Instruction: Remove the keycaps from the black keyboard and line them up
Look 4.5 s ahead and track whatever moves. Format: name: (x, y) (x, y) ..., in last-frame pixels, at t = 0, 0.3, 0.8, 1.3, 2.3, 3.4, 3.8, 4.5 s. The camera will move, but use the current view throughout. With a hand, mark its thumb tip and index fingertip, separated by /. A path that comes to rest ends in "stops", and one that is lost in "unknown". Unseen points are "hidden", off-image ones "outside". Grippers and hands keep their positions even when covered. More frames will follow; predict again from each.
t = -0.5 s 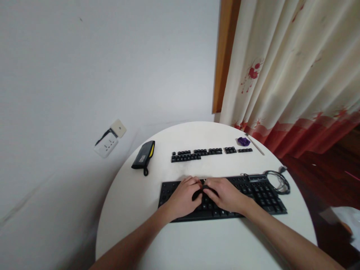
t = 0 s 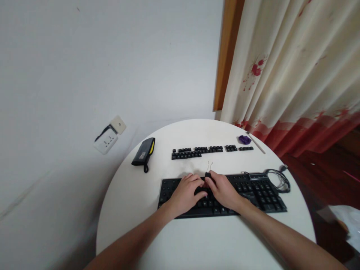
wire keycap puller with black handle: (208, 175) (208, 176) (211, 173) (211, 172) (218, 166) stops
black keycap: hidden hidden (203, 183) (207, 182) (201, 160) (202, 154) stops
left hand: (206, 195)/(204, 190) (206, 194)/(204, 191) (205, 188)/(206, 183) (206, 188)/(210, 183) (206, 163)/(205, 160) (205, 156)/(202, 145) stops
right hand: (207, 178)/(208, 184) (206, 179)/(208, 185) (209, 175)/(210, 182) (210, 175)/(212, 182) (215, 167)/(213, 174) (214, 169)/(212, 176) stops

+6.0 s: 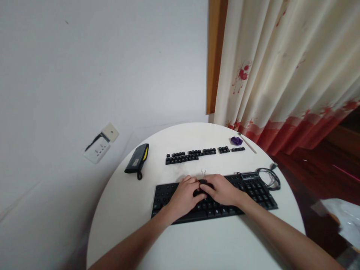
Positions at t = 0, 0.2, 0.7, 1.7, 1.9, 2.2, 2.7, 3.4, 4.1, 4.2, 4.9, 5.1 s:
wire keycap puller with black handle: (203, 182) (203, 177) (205, 176) (206, 173) (212, 167) (215, 165) (213, 168) (214, 167) (211, 177) (211, 180) (208, 179) (207, 177)
black keycap: hidden hidden (199, 186) (203, 186) (195, 173) (202, 162) (202, 160) (200, 156) stops
left hand: (206, 196)/(203, 194) (205, 196)/(201, 194) (200, 190)/(200, 185) (200, 189)/(203, 185) (195, 175)/(196, 172) (203, 164)/(203, 162) (203, 162)/(202, 153) (201, 158)/(198, 149) (202, 185)/(205, 188) (204, 188)/(206, 192) (211, 197)/(207, 193) (209, 194)/(206, 192)
right hand: (202, 186)/(204, 193) (202, 181)/(201, 189) (202, 178)/(199, 185) (203, 175)/(204, 185) (208, 169)/(206, 178) (211, 166)/(208, 175) (209, 169)/(207, 178) (211, 168)/(208, 175) (209, 182)/(208, 188) (208, 185)/(209, 190) (207, 182)/(209, 189) (206, 180)/(209, 187)

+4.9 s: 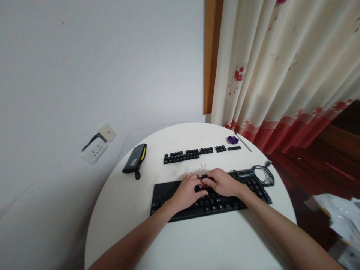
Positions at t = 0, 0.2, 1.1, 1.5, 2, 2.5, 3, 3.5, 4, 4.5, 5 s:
wire keycap puller with black handle: (205, 177) (204, 174) (205, 168) (212, 162) (220, 155) (224, 151) (223, 152) (223, 152) (219, 170) (215, 178) (214, 179)
black keycap: hidden hidden (202, 181) (199, 179) (203, 161) (203, 159) (200, 155) stops
left hand: (208, 194)/(204, 190) (207, 191)/(204, 189) (202, 185)/(204, 180) (199, 182)/(200, 178) (205, 164)/(205, 162) (204, 162)/(203, 153) (202, 158)/(200, 150) (201, 157)/(201, 151) (205, 178)/(209, 180) (206, 186)/(209, 188) (203, 186)/(208, 188)
right hand: (204, 180)/(206, 186) (203, 177)/(206, 184) (203, 170)/(206, 178) (208, 163)/(208, 172) (218, 154)/(215, 164) (222, 151)/(218, 160) (220, 152)/(217, 161) (220, 152)/(219, 159) (216, 171)/(219, 178) (213, 180)/(216, 186) (212, 182)/(213, 187)

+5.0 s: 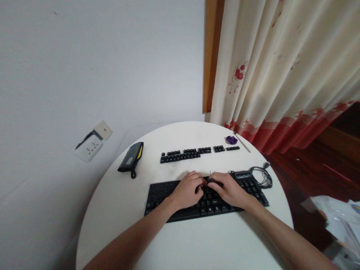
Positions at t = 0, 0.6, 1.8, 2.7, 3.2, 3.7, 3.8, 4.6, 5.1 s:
wire keycap puller with black handle: (211, 181) (208, 185) (215, 170) (226, 162) (226, 162) (221, 166) (220, 168) (213, 179) (215, 172)
black keycap: hidden hidden (209, 183) (203, 158) (201, 154) stops
left hand: (199, 187)/(204, 189) (210, 195)/(205, 191) (209, 185)/(211, 181) (204, 161)/(203, 155) (202, 157)/(200, 149) (202, 159)/(201, 152) (204, 166)/(206, 163) (215, 195)/(209, 190) (212, 186)/(212, 183)
right hand: (209, 183)/(210, 189) (206, 188)/(207, 191) (212, 172)/(212, 182) (224, 162)/(217, 170) (224, 162)/(218, 170) (219, 167)/(220, 174) (218, 171)/(220, 177) (212, 182)/(213, 187) (213, 173)/(214, 181)

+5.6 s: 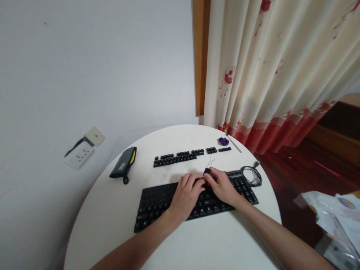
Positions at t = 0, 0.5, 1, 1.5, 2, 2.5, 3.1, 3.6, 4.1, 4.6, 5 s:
wire keycap puller with black handle: (206, 171) (213, 165) (221, 159) (222, 159) (219, 160) (211, 177) (210, 178) (214, 170) (229, 157) stops
black keycap: (204, 184) (208, 180) (198, 160) (199, 157) stops
black keycap: hidden hidden hidden hidden hidden hidden hidden (206, 181) (203, 172) (203, 157) (202, 156)
left hand: (204, 189)/(206, 182) (208, 182)/(210, 178) (202, 162)/(201, 161) (200, 160)/(198, 151) (199, 159)/(197, 149) (204, 182)/(207, 185) (213, 195)/(209, 190) (208, 184)/(207, 181) (206, 176)/(205, 172) (205, 160)/(205, 157) (205, 159)/(203, 151)
right hand: (205, 174)/(209, 182) (210, 167)/(211, 175) (219, 159)/(216, 167) (219, 159)/(216, 167) (216, 162)/(215, 168) (210, 180)/(212, 185) (210, 181)/(209, 185) (212, 171)/(212, 176) (227, 156)/(225, 162) stops

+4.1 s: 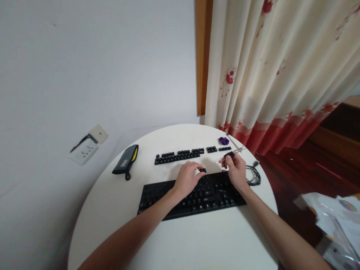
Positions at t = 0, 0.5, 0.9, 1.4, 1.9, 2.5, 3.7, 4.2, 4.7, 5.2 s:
wire keycap puller with black handle: (229, 155) (229, 156) (228, 155) (228, 156) (233, 152) (237, 152) (252, 172) (238, 170) (207, 185) (207, 188)
black keycap: (202, 170) (203, 156) stops
coiled black keyboard cable: (251, 175) (251, 175) (251, 175) (251, 175) (251, 175) (251, 175) (248, 196) stops
left hand: (205, 174)/(205, 171) (205, 159)/(205, 156) (205, 158)/(204, 149) (204, 157)/(202, 147) (201, 158)/(200, 150) (203, 220)/(205, 179) (186, 226)/(195, 186) (192, 223)/(196, 189) (193, 208)/(199, 192) (192, 206)/(199, 192)
right hand: (227, 155)/(224, 161) (227, 155)/(224, 160) (226, 155)/(224, 160) (226, 155)/(223, 160) (231, 152)/(228, 157) (234, 151)/(231, 155) (246, 170)/(246, 175) (235, 170)/(233, 175) (205, 187)/(206, 192) (206, 191)/(206, 195)

